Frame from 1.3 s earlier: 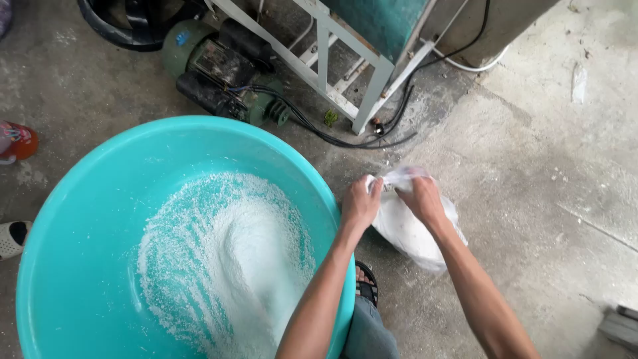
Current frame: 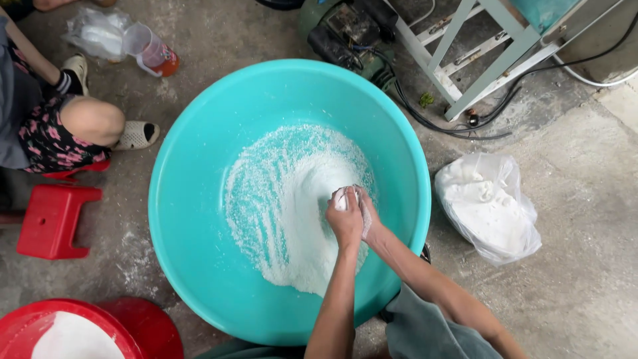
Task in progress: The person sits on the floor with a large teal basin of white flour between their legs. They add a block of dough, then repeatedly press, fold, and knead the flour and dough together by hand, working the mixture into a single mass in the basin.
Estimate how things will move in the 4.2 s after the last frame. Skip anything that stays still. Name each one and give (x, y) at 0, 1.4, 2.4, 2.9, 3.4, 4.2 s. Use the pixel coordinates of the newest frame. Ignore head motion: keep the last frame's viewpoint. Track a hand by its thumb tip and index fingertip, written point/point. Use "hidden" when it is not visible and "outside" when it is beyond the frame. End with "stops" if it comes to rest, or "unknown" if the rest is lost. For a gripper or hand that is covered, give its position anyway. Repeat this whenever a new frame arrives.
small white dough lump: (343, 199) (362, 218) (366, 220) (361, 215) (363, 210) (366, 209)
left hand: (345, 189)/(346, 189) (365, 223)/(364, 212) (366, 223)/(363, 212) (347, 211)/(356, 209) (363, 206)/(359, 204) (370, 213)/(362, 211)
right hand: (354, 187)/(340, 194) (363, 202)/(347, 204) (365, 199)/(355, 205) (373, 199)/(362, 202) (372, 192)/(368, 198) (372, 191)/(367, 197)

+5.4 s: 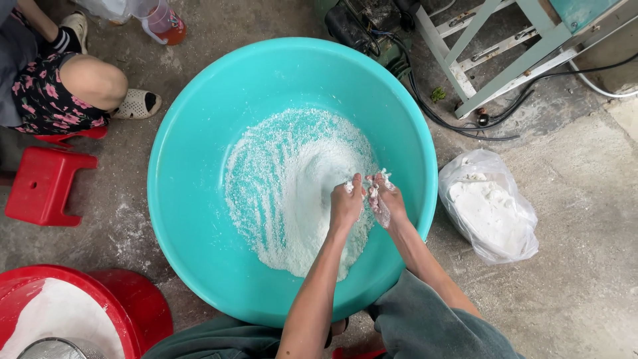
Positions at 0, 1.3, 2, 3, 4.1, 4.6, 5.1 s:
clear plastic bag: (487, 205) (487, 205) (487, 201) (473, 136) (262, 166) (269, 189) (245, 186)
large white dough block: (489, 214) (489, 214) (489, 214) (441, 133) (236, 222) stops
left hand: (359, 175)/(362, 193) (369, 203)/(371, 185) (465, 172)/(466, 162) (320, 49)/(346, 68) (195, 147)/(209, 152) (221, 170)/(234, 174) (259, 220)/(250, 218)
right hand: (380, 176)/(369, 180) (385, 199)/(384, 180) (510, 232)/(534, 243) (610, 137)/(606, 152) (300, 144)/(284, 152) (293, 171)/(299, 176) (255, 180)/(250, 186)

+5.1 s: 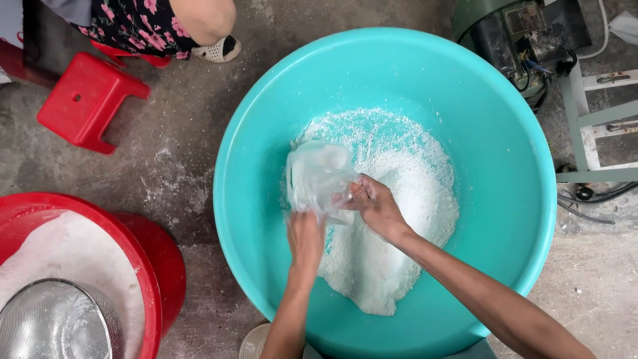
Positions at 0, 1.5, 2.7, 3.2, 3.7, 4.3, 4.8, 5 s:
clear plastic bag: (321, 179) (376, 192) (265, 300) hidden hidden hidden hidden hidden
small white dough lump: hidden hidden hidden hidden hidden hidden (353, 239) (398, 244)
left hand: (325, 218)/(315, 214) (389, 242)/(386, 220) (268, 330)/(262, 311) unknown
right hand: (352, 185)/(341, 187) (414, 195)/(407, 187) (353, 243)/(351, 237) (445, 218)/(433, 212) (444, 233)/(433, 227) (429, 240)/(418, 243) (440, 225)/(426, 224) (431, 228)/(410, 227)

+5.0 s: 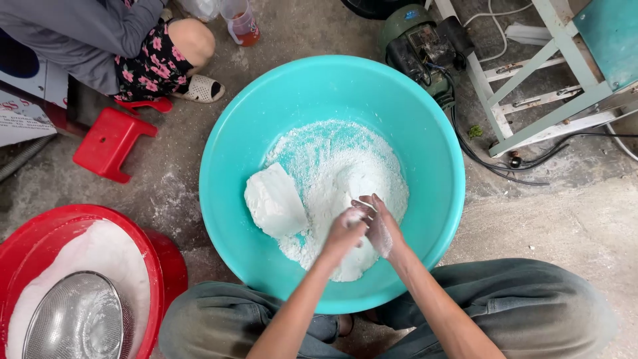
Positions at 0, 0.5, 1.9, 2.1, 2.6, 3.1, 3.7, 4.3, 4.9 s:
small white dough lump: (354, 216) (366, 217) (377, 215) (383, 214) (383, 208) (390, 210) hidden hidden hidden
left hand: (363, 222)/(363, 211) (375, 212)/(372, 210) (385, 215)/(377, 204) (392, 218)/(381, 205) (390, 213)/(384, 198) (381, 202)/(382, 195) (403, 215)/(403, 211) (404, 216)/(407, 208) (388, 207)/(379, 201)
right hand: (377, 196)/(362, 199) (379, 202)/(366, 204) (393, 199)/(385, 204) (397, 197)/(390, 199) (406, 192)/(395, 192) (403, 194)/(394, 199) (412, 194)/(381, 190) (403, 197)/(391, 189) (400, 199)/(394, 201)

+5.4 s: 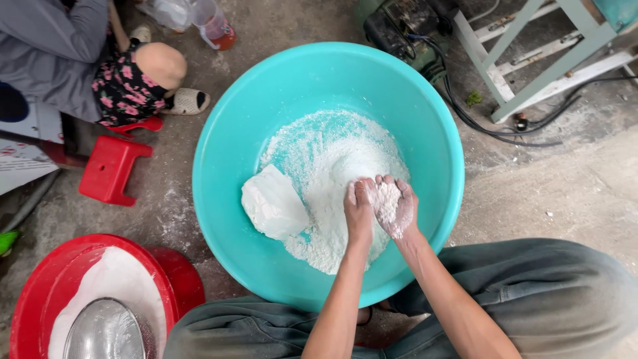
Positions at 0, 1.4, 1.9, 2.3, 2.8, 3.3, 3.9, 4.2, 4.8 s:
left hand: (363, 185)/(373, 184) (389, 190)/(391, 168) (367, 170)/(378, 183) (387, 173)/(370, 157) (379, 174)/(358, 153) (317, 152)/(309, 144) (279, 150)/(273, 141) (305, 198)/(305, 192) (322, 262)/(314, 244)
right hand: (398, 181)/(388, 181) (413, 178)/(377, 171) (397, 183)/(372, 177) (405, 175)/(373, 169) (398, 182)/(364, 175) (402, 171)/(374, 163) (399, 167)/(392, 167) (382, 178)/(387, 160) (381, 234)/(385, 218)

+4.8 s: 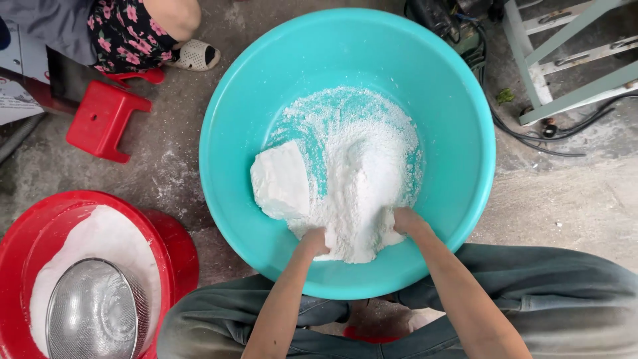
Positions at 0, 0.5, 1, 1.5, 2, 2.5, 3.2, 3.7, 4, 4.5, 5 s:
left hand: (329, 249)/(322, 230) (350, 177)/(358, 198) (413, 203)/(416, 187) (392, 181)/(394, 181) (401, 174)/(389, 148) (400, 182)/(398, 181) (403, 178)/(391, 150) (417, 191)/(415, 166) (425, 194)/(424, 191) (426, 192)/(411, 165) (432, 184)/(411, 152)
right hand: (392, 229)/(398, 214) (405, 179)/(394, 184) (432, 180)/(400, 167) (420, 184)/(395, 173) (422, 184)/(390, 173) (416, 187)/(384, 178) (433, 186)/(389, 177) (441, 183)/(401, 172) (441, 182)/(399, 169) (436, 178)/(402, 164) (443, 183)/(401, 167)

